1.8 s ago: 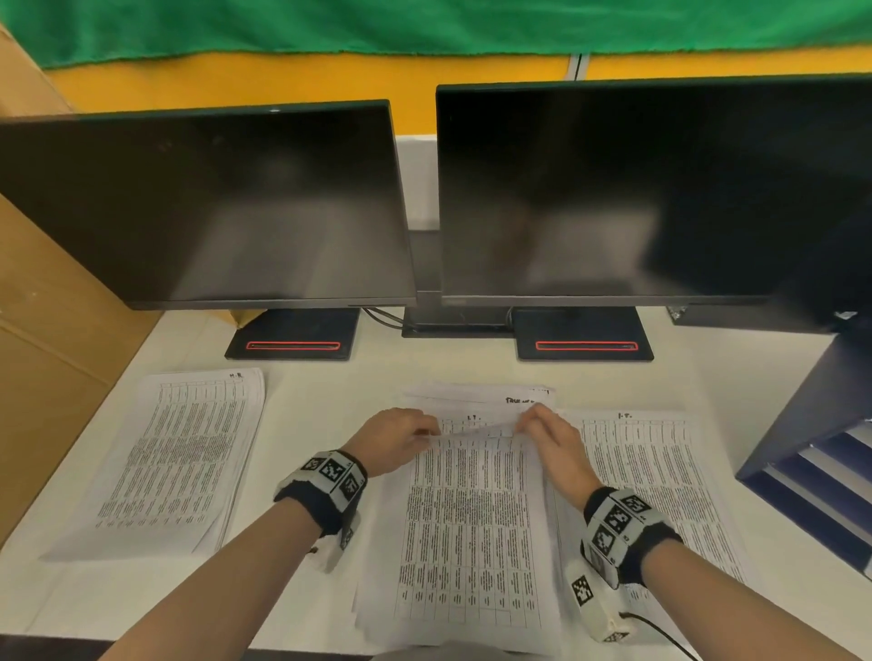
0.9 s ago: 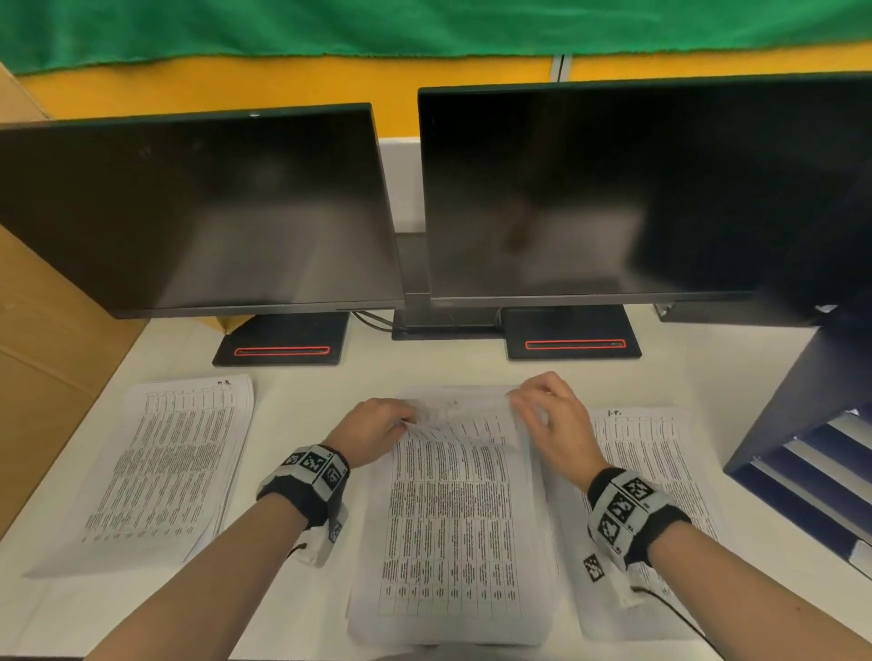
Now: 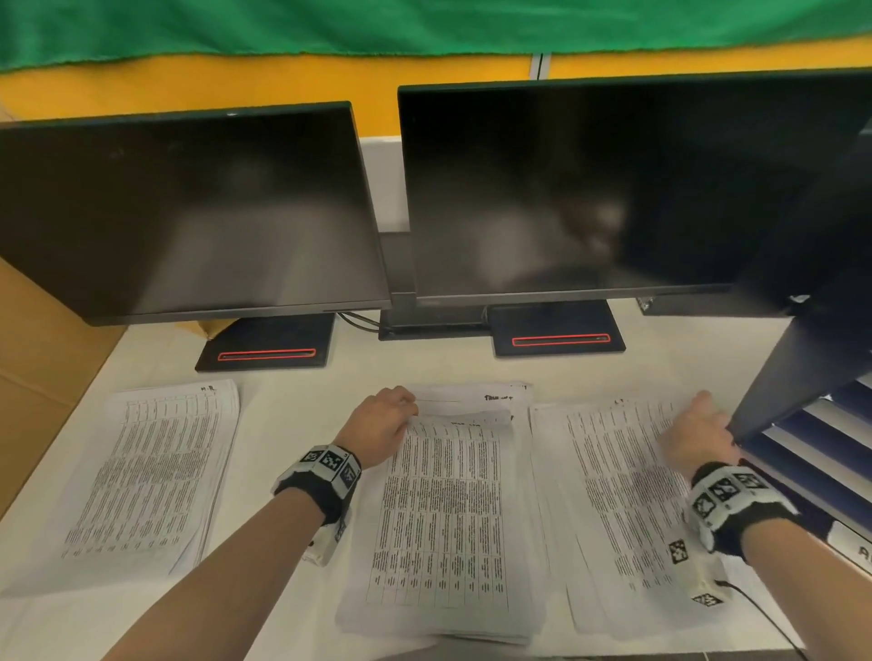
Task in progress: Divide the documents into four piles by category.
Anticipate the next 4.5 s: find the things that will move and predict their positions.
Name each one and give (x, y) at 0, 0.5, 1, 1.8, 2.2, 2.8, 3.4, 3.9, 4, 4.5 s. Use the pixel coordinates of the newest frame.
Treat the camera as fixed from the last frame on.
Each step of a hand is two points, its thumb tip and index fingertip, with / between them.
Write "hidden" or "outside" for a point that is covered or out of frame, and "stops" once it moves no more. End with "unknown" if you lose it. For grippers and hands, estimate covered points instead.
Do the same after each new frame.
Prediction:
printed sheet marked I.T.: (629, 497) (650, 494) (650, 494) (650, 494) (650, 494) (650, 494) hidden hidden hidden hidden
printed sheet marked I.T.: hidden hidden (461, 421) (461, 421) (458, 418) (469, 425) (622, 489) (638, 495) stops
left hand: (405, 419)/(415, 416) (406, 434)/(414, 430) (399, 447)/(413, 442) (404, 447)/(415, 436) (408, 446)/(413, 432) (406, 434)/(413, 424) (406, 427)/(417, 417) (398, 428)/(413, 423) (396, 433)/(411, 426) (404, 439)/(413, 438)
right hand: (675, 440)/(703, 405) (517, 430)/(513, 416) (509, 439)/(493, 429) (511, 411)/(502, 401) (492, 414)/(503, 422) (486, 446)/(494, 425) (670, 426)/(689, 409) (498, 409)/(489, 393) (495, 407)/(488, 398) (479, 436)/(489, 447)

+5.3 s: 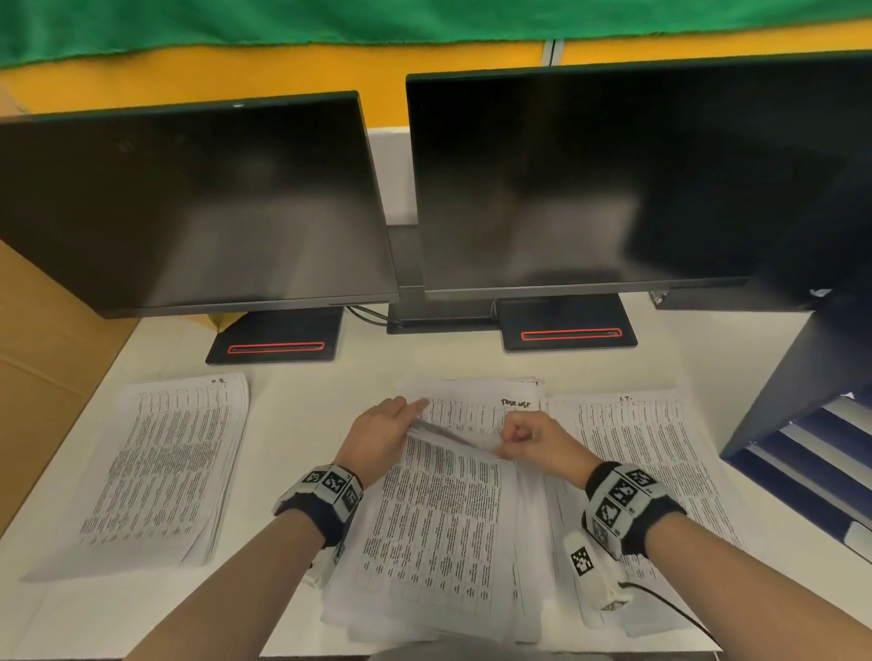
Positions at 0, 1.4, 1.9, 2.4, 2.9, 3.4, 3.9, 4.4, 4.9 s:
printed sheet marked I.T.: hidden (466, 398) (521, 432) (616, 494) (633, 501) stops
left hand: (398, 438)/(422, 409) (406, 428)/(414, 425) (407, 430)/(419, 424) (412, 432)/(422, 424) (408, 432)/(421, 425) (420, 425)/(429, 423) (415, 429)/(429, 415) (405, 432)/(422, 420) (407, 434)/(417, 419)
right hand: (492, 447)/(507, 450) (509, 389)/(513, 395) (558, 412)/(555, 402) (669, 433)/(704, 393) (518, 387)/(515, 377) (480, 407)/(495, 427) (506, 384)/(508, 394) (478, 418)/(482, 422) (487, 396)/(491, 395)

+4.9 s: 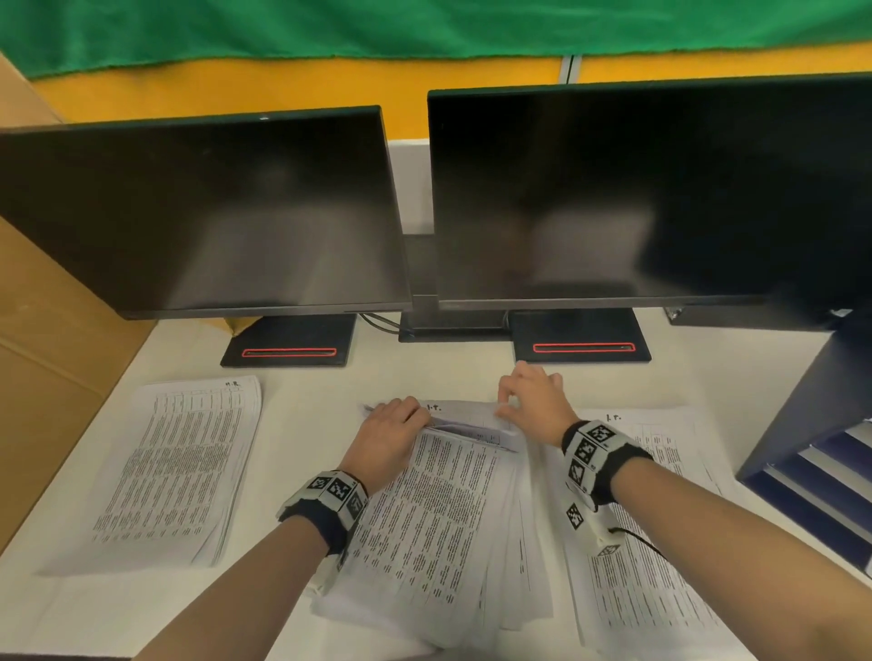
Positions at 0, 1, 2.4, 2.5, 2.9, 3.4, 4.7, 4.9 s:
stack of printed documents: (433, 525) (435, 526) (432, 504) (432, 505) (449, 510) (451, 512) (470, 520) (470, 520)
printed sheet marked I.T.: (466, 413) (515, 424) (648, 505) stops
printed sheet marked Task List: hidden hidden (436, 491) (436, 492) (452, 496) (458, 489) (405, 474) (336, 498)
left hand: (417, 443)/(427, 429) (413, 427)/(420, 420) (420, 402)/(421, 400) (425, 399)/(425, 400) (421, 414)/(397, 403) (392, 408)/(386, 408) (325, 409)/(324, 423) (265, 428)/(266, 438)
right hand: (498, 408)/(502, 406) (563, 412)/(565, 391) (522, 394)/(530, 384) (518, 396)/(531, 385) (506, 438)/(524, 403) (510, 431)/(535, 383) (524, 426)/(502, 392) (533, 430)/(500, 391)

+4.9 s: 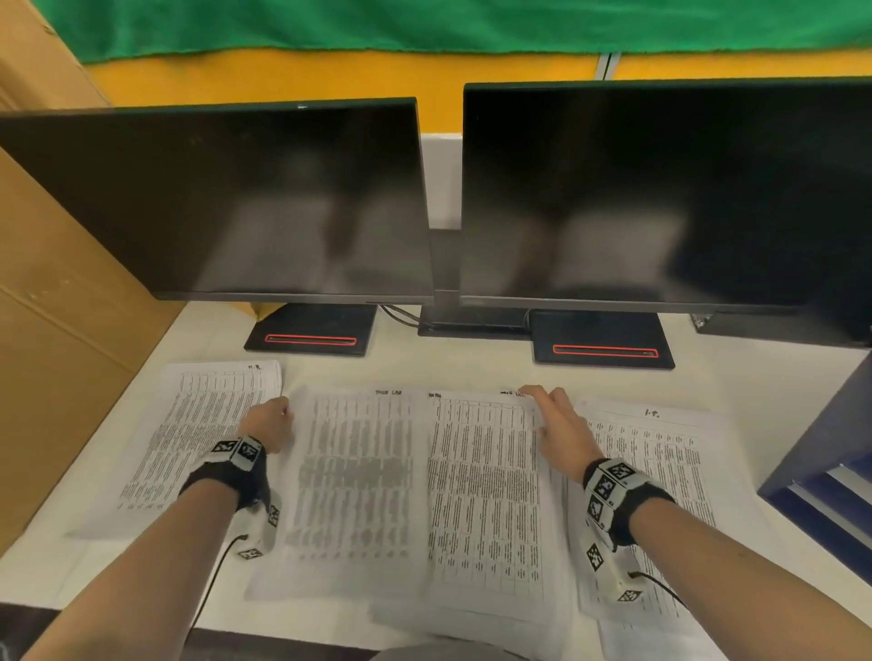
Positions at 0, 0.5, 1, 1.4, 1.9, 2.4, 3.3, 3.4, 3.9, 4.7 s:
stack of printed documents: (484, 507) (484, 507) (476, 502) (483, 516) (490, 521) (509, 526) stops
printed sheet marked Task List: (352, 484) (327, 486) (322, 478) (322, 478) (322, 478) (322, 478) hidden hidden hidden hidden
printed sheet marked Task List: hidden hidden hidden (491, 427) (503, 423) (500, 423) (335, 478) (326, 480) (316, 488) (316, 488)
left hand: (284, 412)/(285, 422) (273, 417)/(266, 422) (308, 397)/(296, 366) (438, 412)/(444, 399) (442, 402)/(428, 406) (448, 420)/(435, 397) (280, 425)/(278, 431) (273, 429)/(273, 440) (446, 408)/(454, 406) (447, 389)/(449, 398)
right hand: (549, 431)/(517, 390) (540, 431)/(521, 397) (535, 404)/(529, 408) (555, 437)/(544, 433) (557, 439)/(543, 435) (578, 436)/(557, 427) (549, 430)/(542, 423) (538, 432)/(532, 425) (551, 456)/(530, 447) (532, 458)/(531, 453)

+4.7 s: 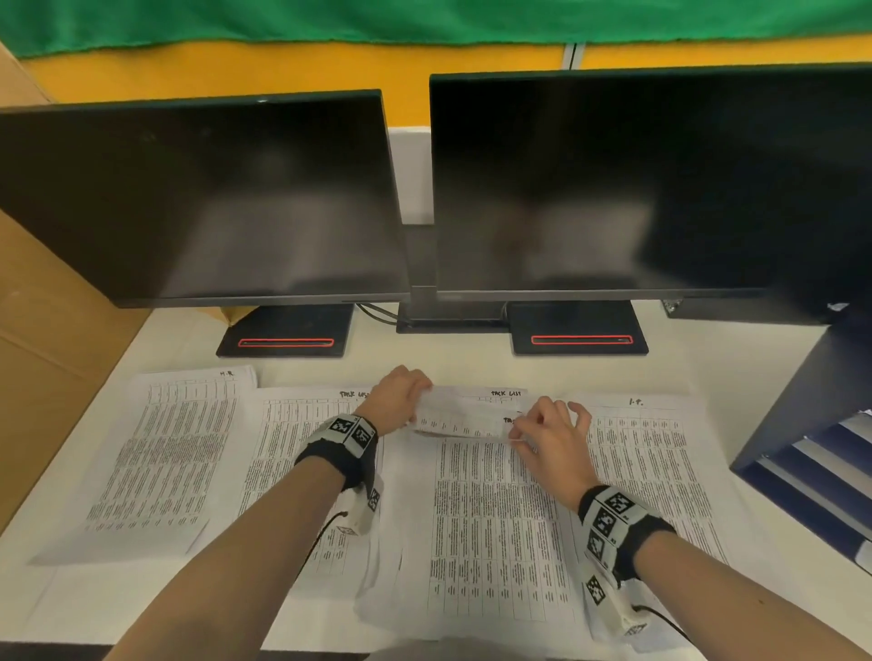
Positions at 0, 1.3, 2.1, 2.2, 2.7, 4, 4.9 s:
printed sheet marked Task List: (466, 413) (372, 447) (293, 482) stops
printed sheet marked Task List: hidden hidden hidden hidden hidden (467, 411) (310, 457)
left hand: (427, 385)/(430, 395) (338, 403)/(349, 404) (413, 393)/(425, 391) (424, 401)/(434, 395) (431, 404)/(418, 411) (427, 410)/(441, 402) (257, 404)/(239, 383)
right hand: (515, 448)/(513, 444) (530, 428)/(516, 423) (518, 436)/(503, 421) (514, 435)/(504, 428) (510, 448)/(501, 446) (533, 452)/(518, 450) (525, 456)/(515, 456)

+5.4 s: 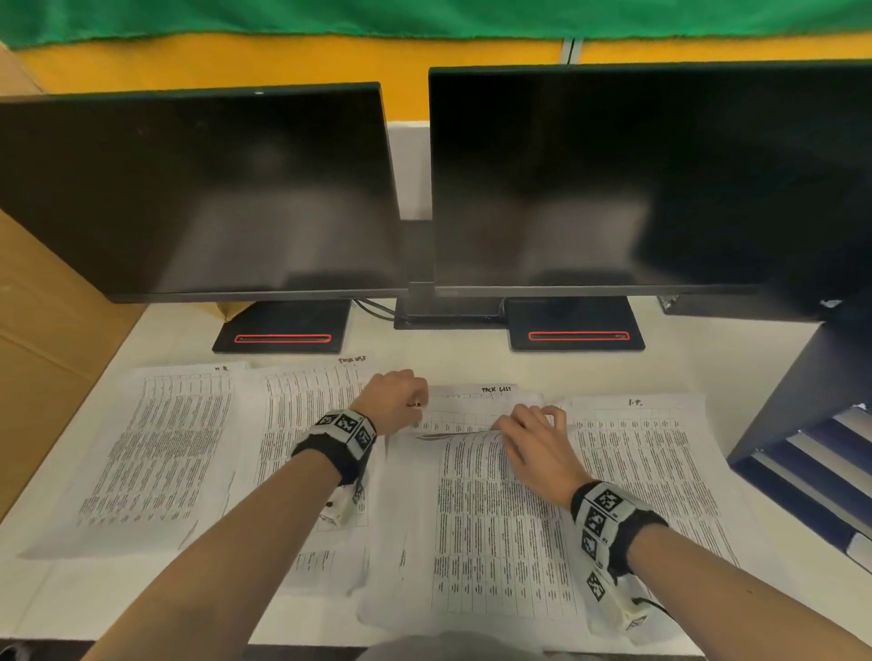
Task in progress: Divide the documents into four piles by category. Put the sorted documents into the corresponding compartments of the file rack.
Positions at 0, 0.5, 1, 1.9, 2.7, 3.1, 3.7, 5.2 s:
stack of printed documents: (488, 518) (484, 517) (483, 519) (485, 519) (487, 520) (485, 517) (484, 511) (476, 336)
printed sheet marked Task List: (474, 398) (466, 403) (457, 410) (474, 413) (292, 423) (284, 460) stops
left hand: (419, 409)/(423, 400) (415, 406)/(416, 404) (383, 391)/(398, 385) (421, 415)/(432, 407) (246, 380)/(239, 379) (382, 371)/(383, 343) (410, 383)/(407, 394) (414, 322)/(403, 305)
right hand: (506, 439)/(495, 435) (502, 435)/(490, 431) (500, 441)/(479, 435) (511, 440)/(496, 439) (515, 440)/(502, 439) (510, 439)/(497, 436) (497, 424)/(488, 416) (526, 305)/(529, 302)

